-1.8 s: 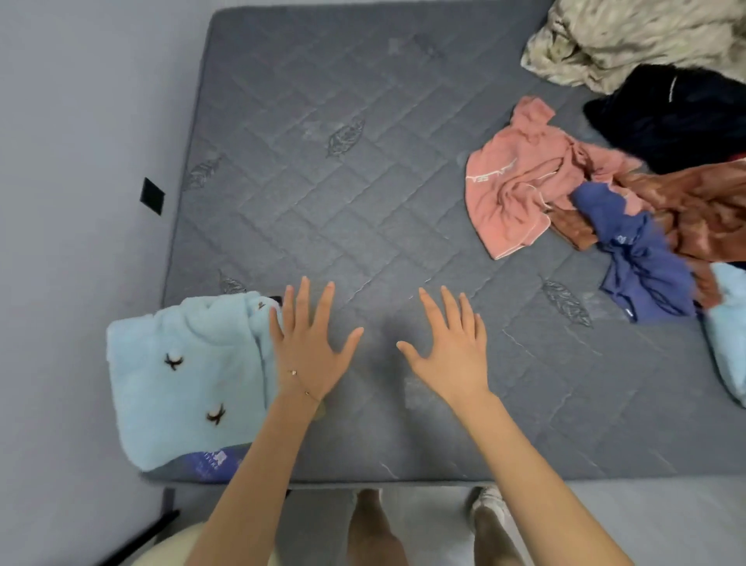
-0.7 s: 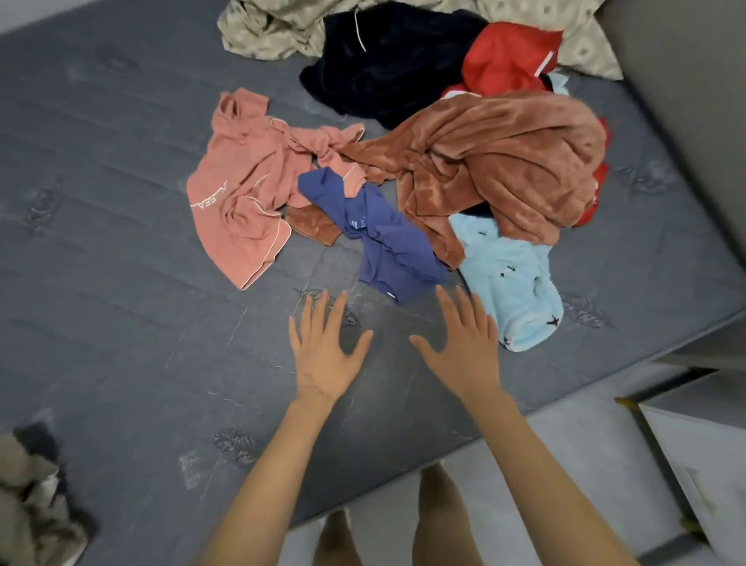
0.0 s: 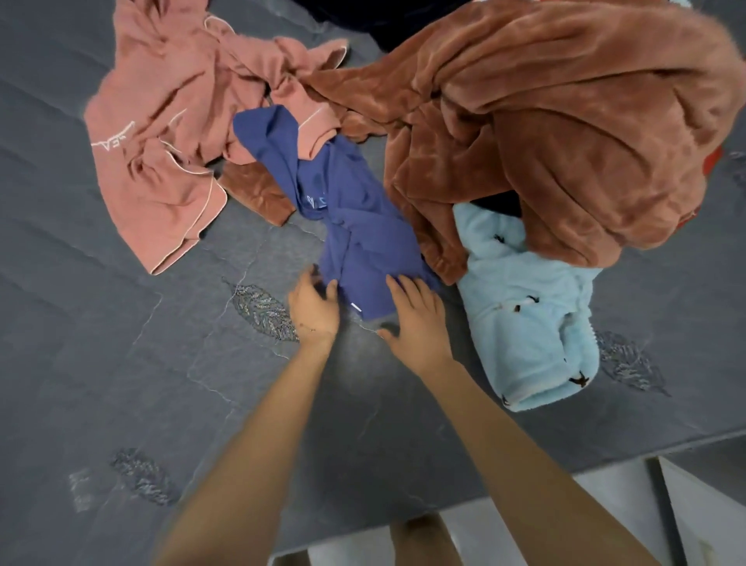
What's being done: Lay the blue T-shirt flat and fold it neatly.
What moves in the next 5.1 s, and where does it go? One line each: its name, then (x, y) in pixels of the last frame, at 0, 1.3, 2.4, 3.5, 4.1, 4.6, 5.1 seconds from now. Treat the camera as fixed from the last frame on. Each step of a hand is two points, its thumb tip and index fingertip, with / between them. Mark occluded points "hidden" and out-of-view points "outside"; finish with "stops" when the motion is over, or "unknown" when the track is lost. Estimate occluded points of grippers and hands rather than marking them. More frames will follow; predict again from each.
blue T-shirt: (350, 228) (82, 372) (34, 393) outside hidden outside hidden
left hand: (331, 285)/(317, 272) outside outside outside outside outside unknown
right hand: (380, 325)/(391, 273) (128, 450)/(145, 399) (105, 528)/(108, 463) outside unknown

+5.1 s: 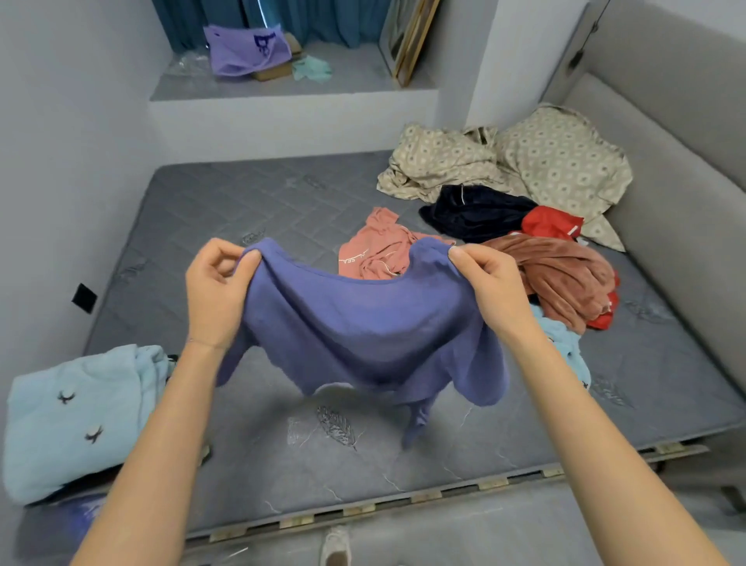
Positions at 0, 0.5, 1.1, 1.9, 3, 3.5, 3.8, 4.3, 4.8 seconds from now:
blue T-shirt: (364, 327) (351, 341) (356, 342) (355, 361) (345, 349) (339, 343) (339, 340) (336, 336) (350, 349)
left hand: (255, 252)/(248, 262) (274, 241)/(272, 243) (303, 281)/(302, 283) (292, 332)/(293, 330) (264, 324)/(266, 321) (290, 321)/(290, 319) (284, 318)/(280, 314) (262, 320)/(259, 323) (262, 334)/(258, 337)
right hand: (451, 253)/(461, 278) (417, 232)/(414, 247) (397, 275)/(396, 281) (345, 323)/(352, 306) (302, 331)/(311, 310) (303, 308)/(298, 291) (296, 302)/(297, 304) (295, 292)/(295, 292) (294, 336)/(298, 318)

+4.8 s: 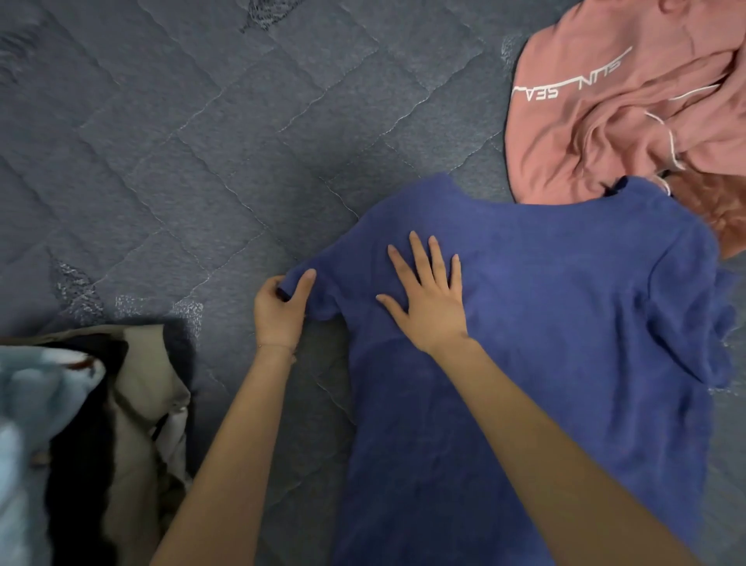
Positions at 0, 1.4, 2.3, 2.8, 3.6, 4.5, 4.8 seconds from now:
blue T-shirt: (519, 373) (568, 401) (604, 410) (614, 393) (694, 406) (555, 396) (570, 438)
left hand: (309, 274)/(301, 286) (455, 338)/(457, 341) (621, 320)/(599, 270) (726, 308)/(735, 285) outside (580, 301)/(600, 265) (577, 349)/(580, 295)
right hand: (381, 292)/(394, 244) (571, 332)/(593, 292) (711, 350)/outside outside outside (589, 361)/(605, 319) (616, 392)/(667, 348)

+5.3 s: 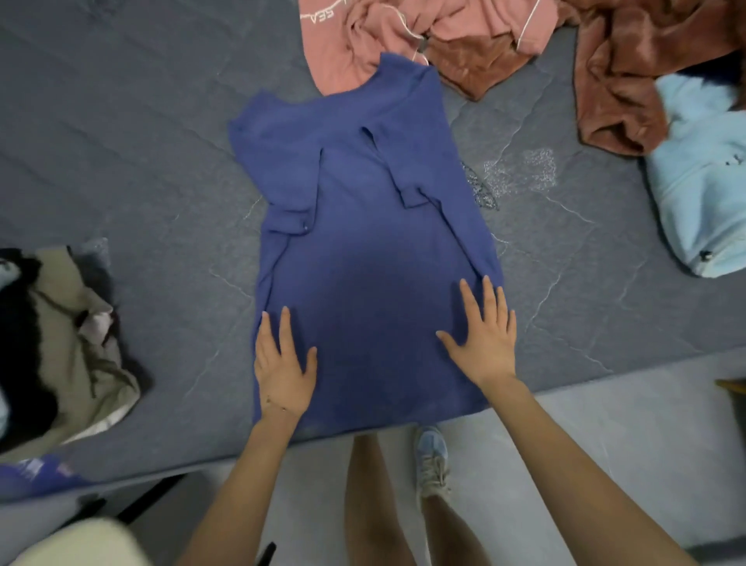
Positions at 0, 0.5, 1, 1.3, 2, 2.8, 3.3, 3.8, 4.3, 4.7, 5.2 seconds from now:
blue T-shirt: (373, 263) (373, 273) (371, 261) (353, 204) (339, 137) (351, 136) (351, 148) (352, 154) (350, 161) (305, 123) (280, 161)
left hand: (313, 352)/(285, 314) (272, 432)/(244, 427) (281, 358)/(282, 367) (247, 248)/(245, 256) (206, 83)/(206, 80) (242, 72)/(243, 77) (408, 193)/(412, 165) (440, 232)/(444, 194) (457, 201)/(456, 195) (350, 178)/(351, 172) (256, 234)/(251, 240)
right hand: (438, 330)/(465, 281) (468, 404)/(499, 368) (462, 335)/(482, 355) (463, 227)/(469, 241) (443, 43)/(442, 41) (445, 69)/(451, 76) (475, 48)/(472, 54) (469, 68)/(466, 72) (433, 113)/(458, 94) (353, 79)/(355, 79) (287, 124)/(292, 89)

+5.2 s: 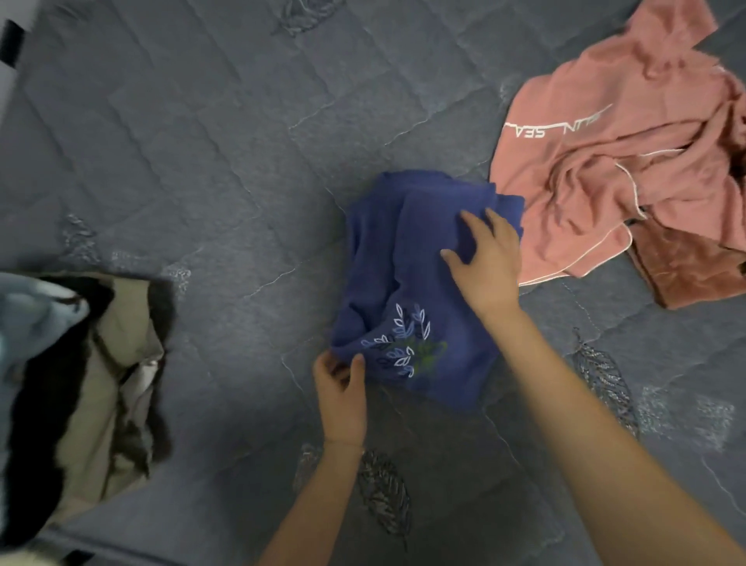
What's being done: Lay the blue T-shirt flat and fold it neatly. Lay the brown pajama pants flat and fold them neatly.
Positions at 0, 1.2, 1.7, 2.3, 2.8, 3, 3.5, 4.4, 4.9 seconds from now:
blue T-shirt: (420, 292) (332, 356) (300, 398) hidden outside outside outside stops
left hand: (355, 358)/(344, 354) (261, 389)/(256, 381) (238, 404)/(217, 388) unknown
right hand: (446, 251)/(468, 213) (379, 339)/(431, 272) (360, 355)/(372, 355) unknown

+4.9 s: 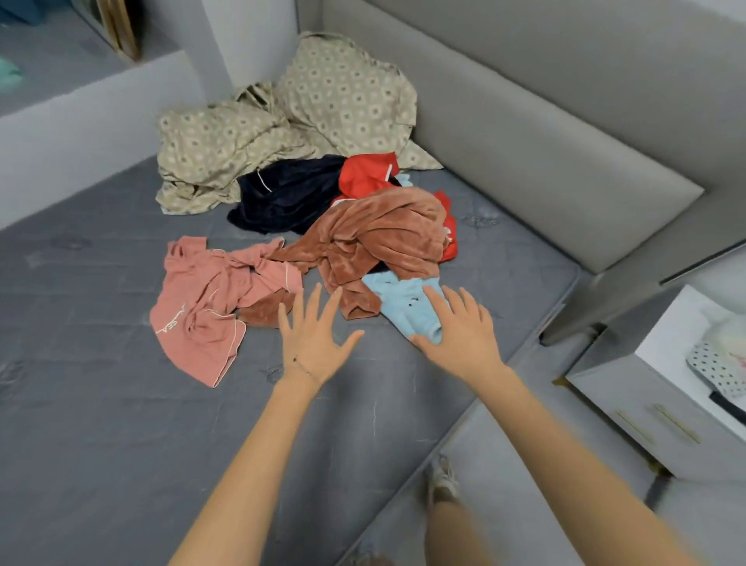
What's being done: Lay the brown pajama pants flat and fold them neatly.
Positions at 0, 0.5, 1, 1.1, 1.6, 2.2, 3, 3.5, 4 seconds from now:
brown pajama pants: (373, 239) (373, 239) (395, 219) (396, 220) (396, 203) (335, 253) outside outside outside
left hand: (360, 326)/(336, 284) (418, 245)/(397, 221) (416, 238)/(396, 218) (418, 241)/(398, 221) (417, 228)/(411, 215) (299, 229)/(293, 224) outside outside outside
right hand: (409, 333)/(428, 284) (452, 239)/(466, 216) (431, 242)/(445, 236) (432, 243)/(439, 242) (413, 212)/(410, 210) (344, 233)/(355, 241) outside outside outside

